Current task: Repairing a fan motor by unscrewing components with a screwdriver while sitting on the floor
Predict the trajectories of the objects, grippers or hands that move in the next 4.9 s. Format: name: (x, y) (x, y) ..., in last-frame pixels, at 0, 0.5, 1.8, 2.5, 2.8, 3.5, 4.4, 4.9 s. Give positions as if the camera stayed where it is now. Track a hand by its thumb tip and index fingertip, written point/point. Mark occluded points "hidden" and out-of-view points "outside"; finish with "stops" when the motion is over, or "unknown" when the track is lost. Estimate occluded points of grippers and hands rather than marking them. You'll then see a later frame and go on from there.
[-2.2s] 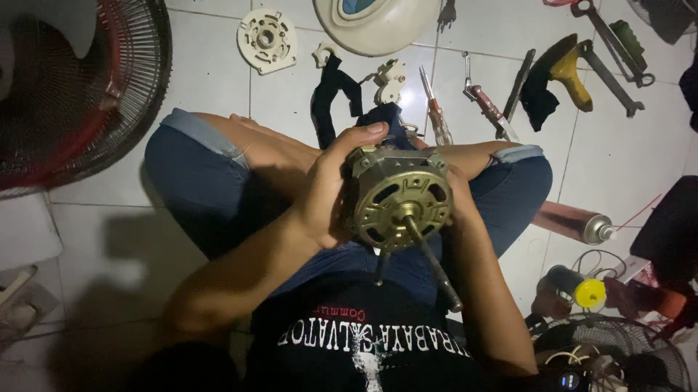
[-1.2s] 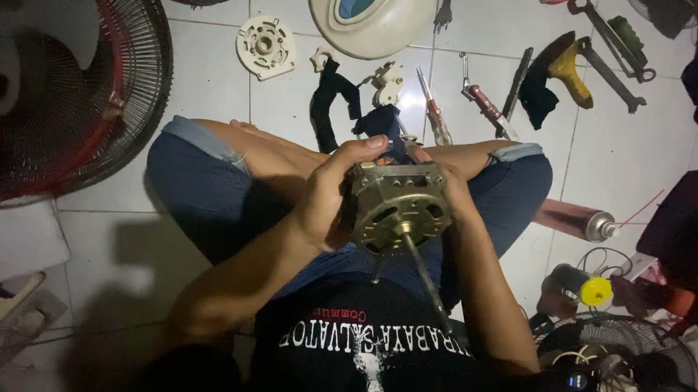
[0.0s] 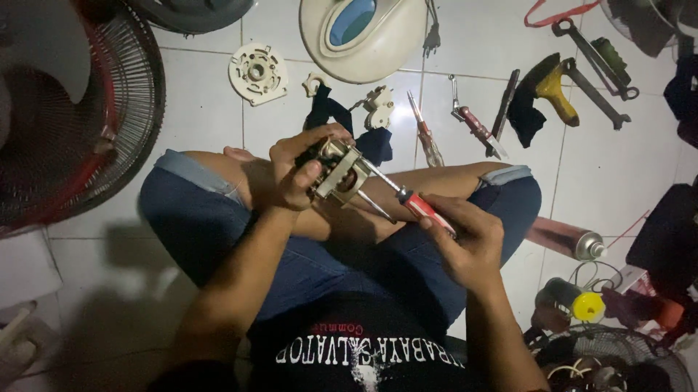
left hand: (330, 148)/(355, 142) (315, 170)/(340, 136) (313, 168)/(340, 133) (321, 175)/(346, 140) (329, 180)/(347, 145) (331, 177)/(346, 142) (342, 186)/(352, 147) (340, 187)/(351, 149)
right hand: (417, 220)/(421, 201) (415, 225)/(420, 207) (419, 223)/(415, 208) (418, 222)/(418, 204) (416, 221)/(411, 207) (415, 223)/(417, 201) (448, 194)/(429, 203) (416, 221)/(427, 194)

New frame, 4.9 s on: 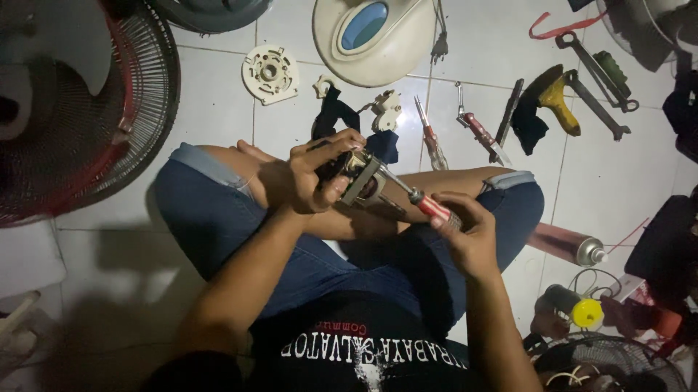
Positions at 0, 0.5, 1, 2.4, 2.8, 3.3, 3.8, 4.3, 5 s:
metal fan motor: (358, 180) (351, 170) (350, 152) (338, 149) (342, 149) (342, 149) (342, 140) stops
screwdriver with stars-and-stripes handle: (421, 200) (418, 197) (485, 179) (418, 201) (416, 203) (413, 197) (420, 202) (384, 210) (394, 208)
left hand: (352, 184)/(364, 147) (336, 160)/(358, 132) (323, 120)/(348, 121) (316, 116)/(341, 119) (315, 116)/(341, 119) (316, 116)/(340, 118) (309, 115)/(333, 112) (305, 113)/(328, 114) (314, 116)/(327, 106)
right hand: (424, 221)/(435, 195) (419, 226)/(441, 205) (507, 192)/(472, 185) (427, 218)/(440, 206) (421, 221)/(438, 203) (417, 226)/(423, 193) (434, 227)/(444, 209) (397, 220)/(401, 205) (410, 220)/(421, 204)

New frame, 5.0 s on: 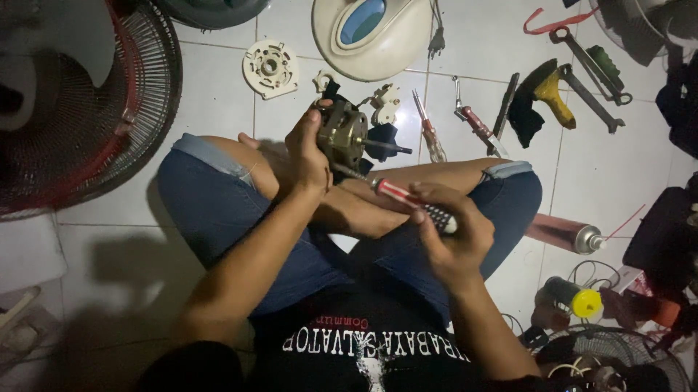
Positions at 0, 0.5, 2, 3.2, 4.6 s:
metal fan motor: (344, 136) (347, 141) (354, 134) (342, 120) (346, 123)
screwdriver with stars-and-stripes handle: (393, 192) (404, 173) (472, 141) (623, 210) (352, 205)
left hand: (313, 108)/(326, 99) (325, 115)/(337, 105) (354, 113)/(351, 107) (324, 84)/(323, 92) (326, 88)/(327, 87)
right hand: (408, 202)/(419, 188) (425, 182)/(432, 173) (465, 162)/(458, 146) (595, 250)/(600, 196) (363, 213)/(366, 209)

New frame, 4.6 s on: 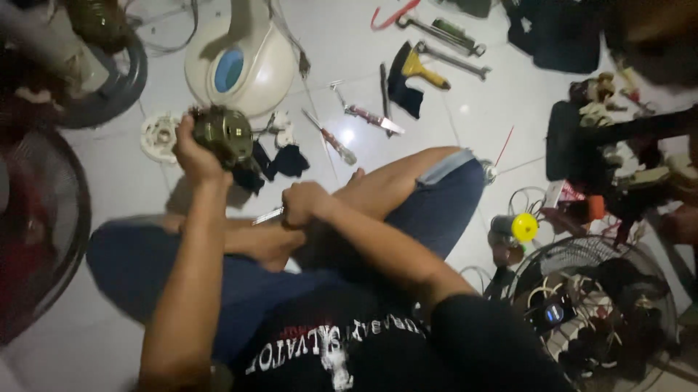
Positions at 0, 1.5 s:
metal fan motor: (224, 135) (265, 151)
screwdriver with stars-and-stripes handle: (279, 213) (342, 134)
left hand: (188, 109)/(197, 111) (253, 131)/(250, 133)
right hand: (291, 217)/(295, 213) (354, 142)/(355, 141)

